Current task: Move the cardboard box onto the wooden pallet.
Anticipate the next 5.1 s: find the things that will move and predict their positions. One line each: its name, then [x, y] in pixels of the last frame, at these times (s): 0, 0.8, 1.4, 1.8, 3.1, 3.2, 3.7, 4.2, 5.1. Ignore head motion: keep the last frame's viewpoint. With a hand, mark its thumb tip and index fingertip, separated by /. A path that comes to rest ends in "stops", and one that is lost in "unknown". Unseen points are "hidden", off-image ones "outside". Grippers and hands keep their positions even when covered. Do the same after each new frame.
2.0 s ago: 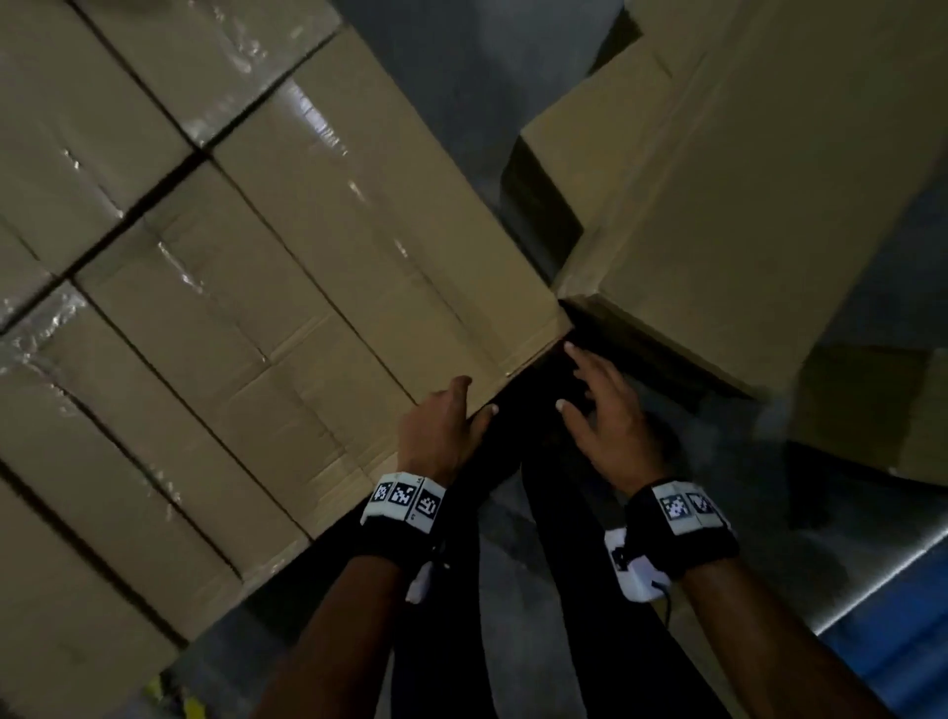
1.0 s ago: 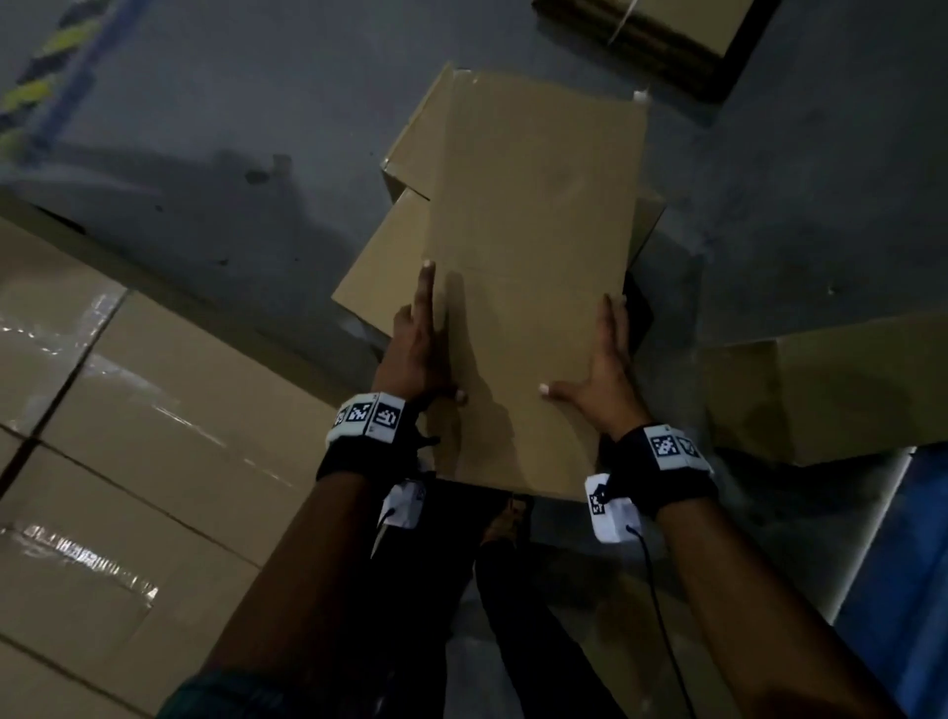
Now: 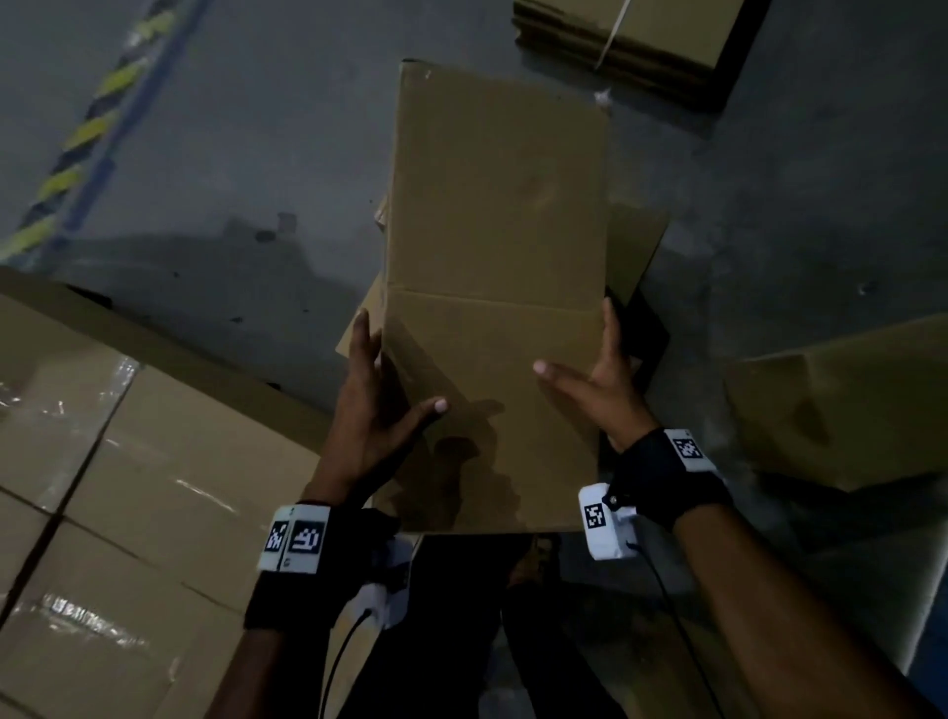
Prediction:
cardboard box with wrinkled clear tape: [496, 304] [503, 307] [488, 313] [532, 332] [572, 528] [570, 558] outside outside outside
left hand: [454, 394]/[364, 309] [475, 383]/[421, 360] [507, 384]/[434, 325] [500, 390]/[445, 327] outside/[389, 564] outside/[290, 718] unknown
right hand: [537, 368]/[607, 304] [546, 407]/[607, 322] [593, 361]/[644, 328] [616, 385]/[658, 357] outside/[892, 575] outside unknown

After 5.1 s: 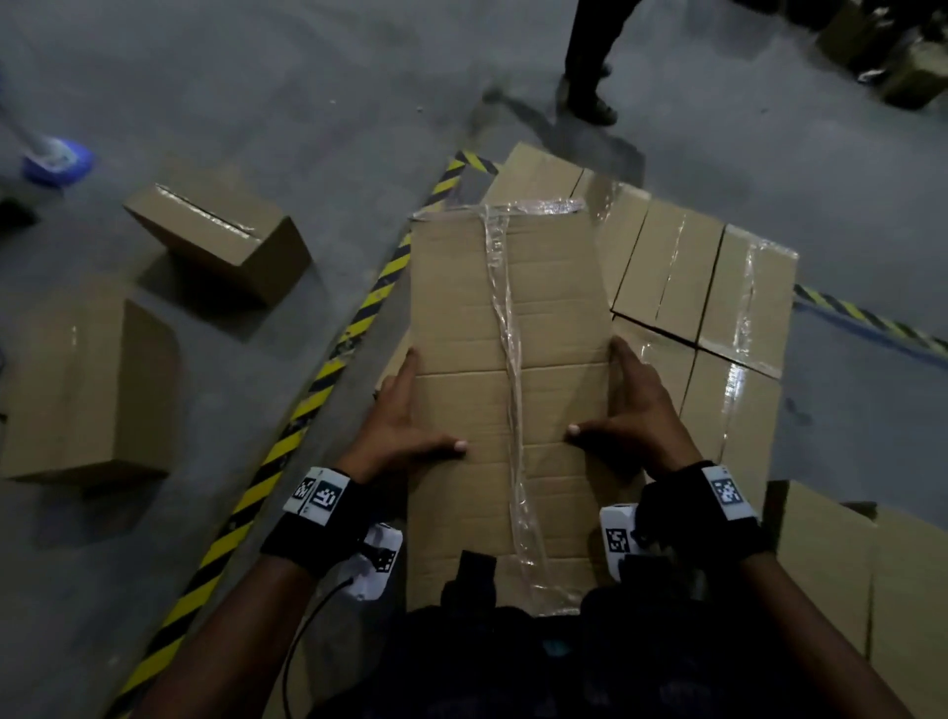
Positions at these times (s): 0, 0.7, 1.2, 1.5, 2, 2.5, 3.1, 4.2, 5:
cardboard box with wrinkled clear tape: [512, 400] [512, 323] [487, 297] [483, 293] [476, 294] [474, 298] [471, 291] [468, 287] [463, 285]
left hand: [471, 445]/[410, 348] [474, 315]/[444, 250] [435, 282]/[429, 226] [430, 277]/[429, 226] [424, 286]/[422, 241] [417, 294]/[418, 251] [383, 344]/[370, 314] [374, 351]/[374, 336] [384, 367]/[366, 339]
right hand: [570, 430]/[619, 337] [543, 328]/[587, 283] [497, 315]/[545, 289] [490, 309]/[538, 289] [481, 321]/[527, 298] [479, 327]/[524, 295] [462, 340]/[504, 342] [448, 384]/[487, 366] [450, 391]/[493, 372]

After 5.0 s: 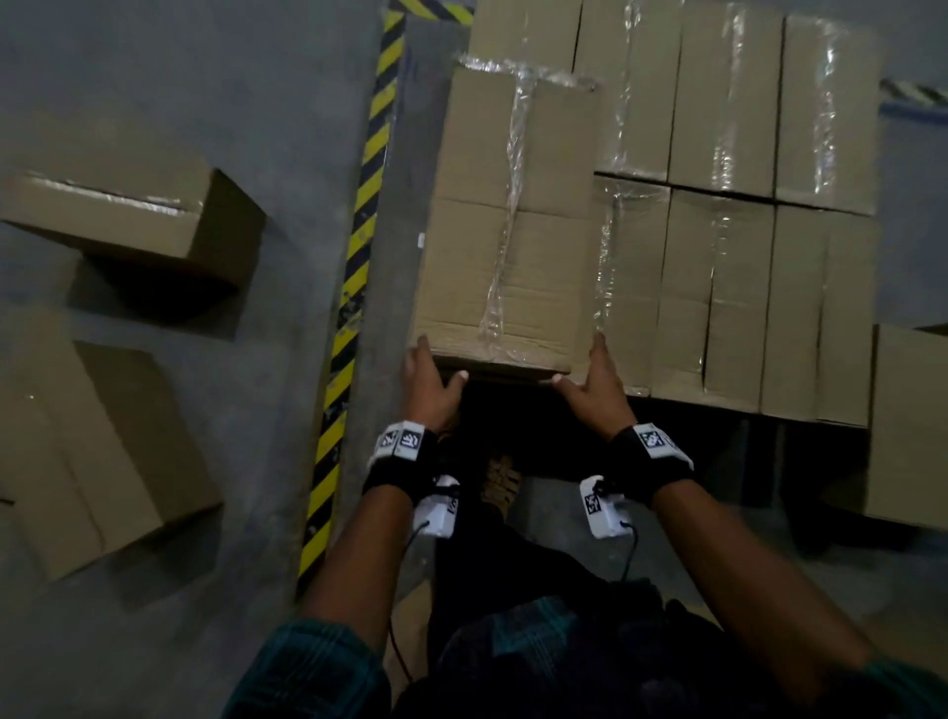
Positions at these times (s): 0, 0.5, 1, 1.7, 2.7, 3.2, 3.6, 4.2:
cardboard box with wrinkled clear tape: [511, 219] [485, 206] stops
cardboard box with dark-taped end: [133, 205] [133, 205] [133, 205] [133, 205] [133, 205] [122, 213] [139, 226] [138, 229]
left hand: [462, 370]/[422, 337] [579, 343]/[568, 273] [448, 370]/[429, 298] outside outside [102, 217]/[59, 221] [125, 224]/[63, 229] [123, 235]/[57, 242]
right hand: [555, 376]/[597, 334] [697, 374]/[780, 325] [551, 337]/[600, 266] [47, 204]/[49, 125] outside [99, 152]/[113, 132] [128, 179]/[114, 140] [141, 188]/[92, 143]

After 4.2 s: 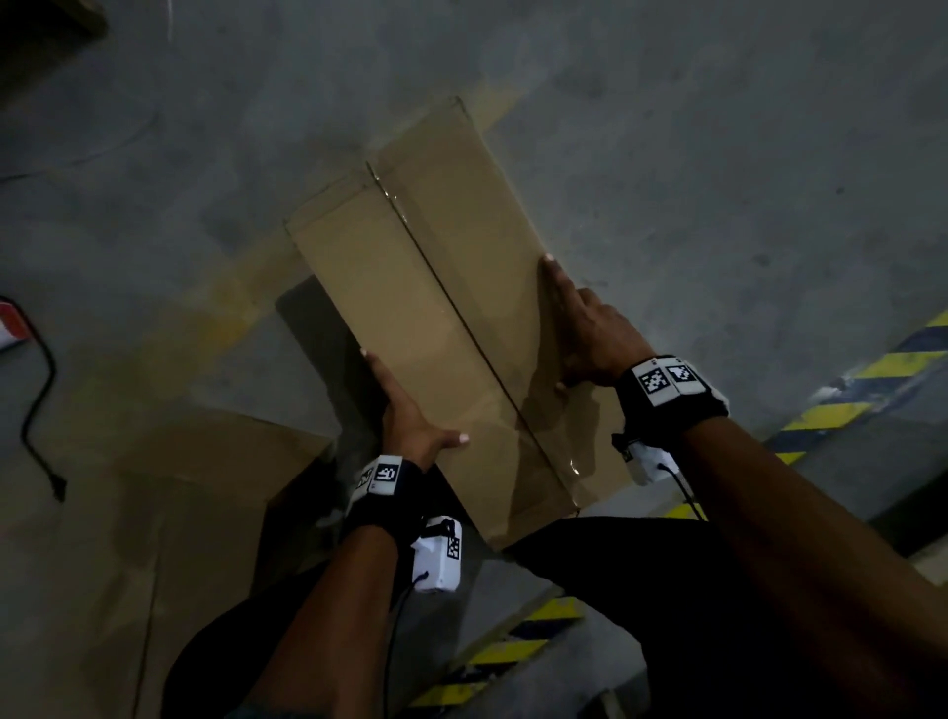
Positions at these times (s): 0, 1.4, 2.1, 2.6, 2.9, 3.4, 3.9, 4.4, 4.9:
cardboard box with dark-taped end: [459, 319] hidden hidden hidden hidden outside outside outside outside

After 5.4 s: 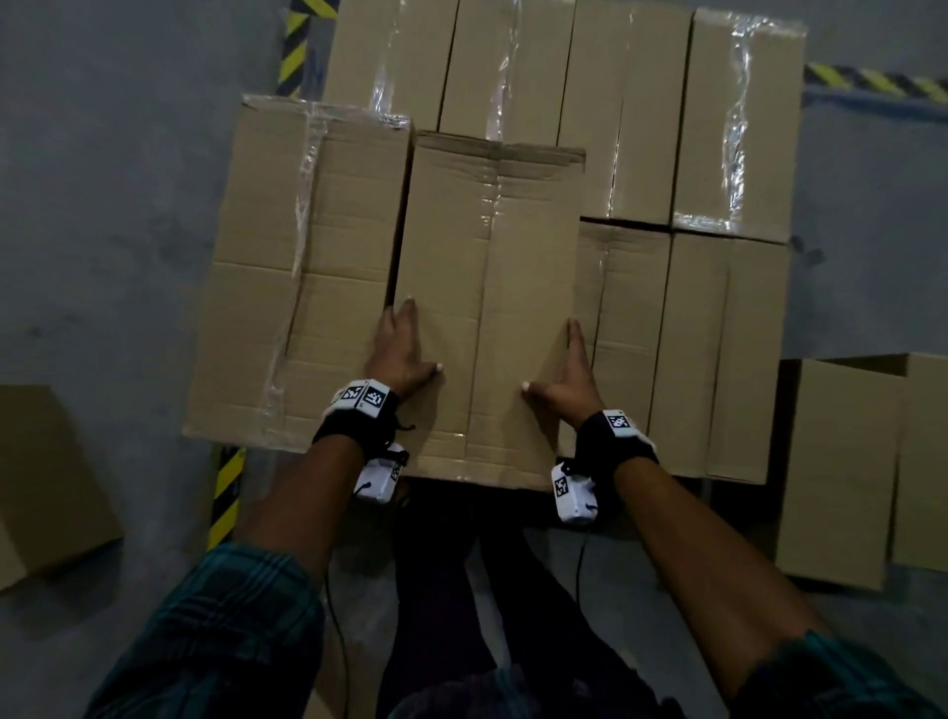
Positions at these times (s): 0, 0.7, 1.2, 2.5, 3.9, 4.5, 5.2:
cardboard box with dark-taped end: [483, 311] [467, 334] [454, 344] [454, 335] outside hidden hidden
left hand: [441, 366]/[405, 299] [407, 486]/[407, 406] [360, 462]/[382, 403] [366, 460]/[385, 408] outside outside outside
right hand: [524, 389]/[576, 323] [509, 512]/[554, 438] [514, 487]/[550, 432] [509, 488]/[547, 429] outside outside outside

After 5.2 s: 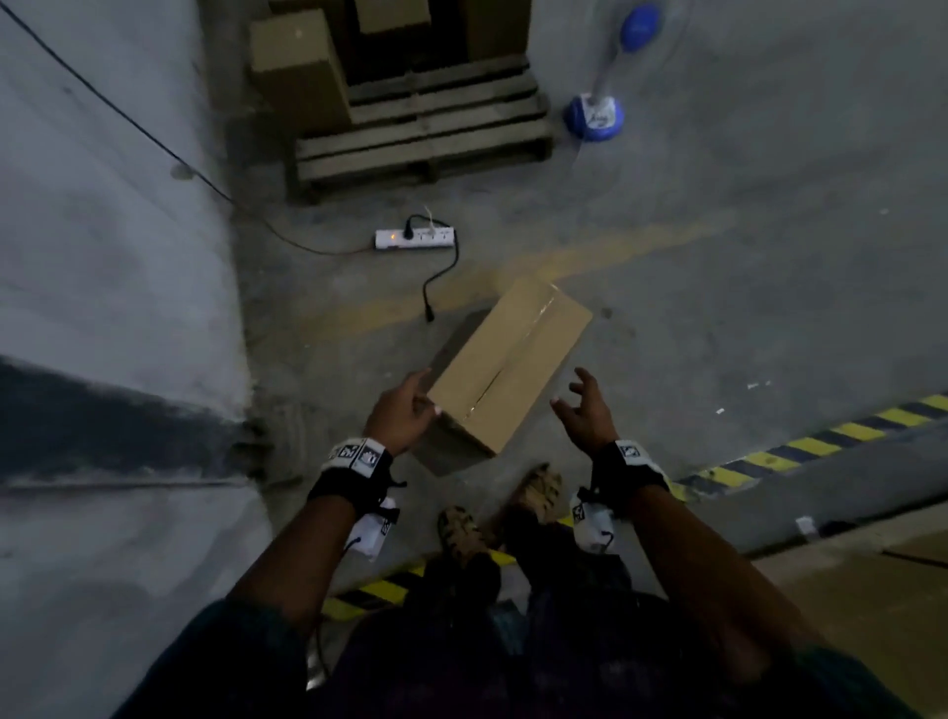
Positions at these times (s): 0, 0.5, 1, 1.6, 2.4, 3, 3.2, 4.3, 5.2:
cardboard box with smooth clear tape: [508, 363] [508, 363] [517, 372] [510, 383] [510, 394] [596, 355] [657, 358] outside outside
left hand: [439, 410]/[429, 371] [483, 352]/[479, 323] [478, 364]/[475, 328] [483, 369]/[482, 320] [482, 356]/[489, 304] [517, 310]/[544, 220] [541, 298]/[588, 187] outside outside
right hand: [550, 397]/[578, 368] [556, 348]/[584, 340] [524, 362]/[553, 357] [509, 376]/[558, 371] [510, 379]/[573, 362] [570, 331]/[684, 334] [601, 342]/[758, 349] outside unknown

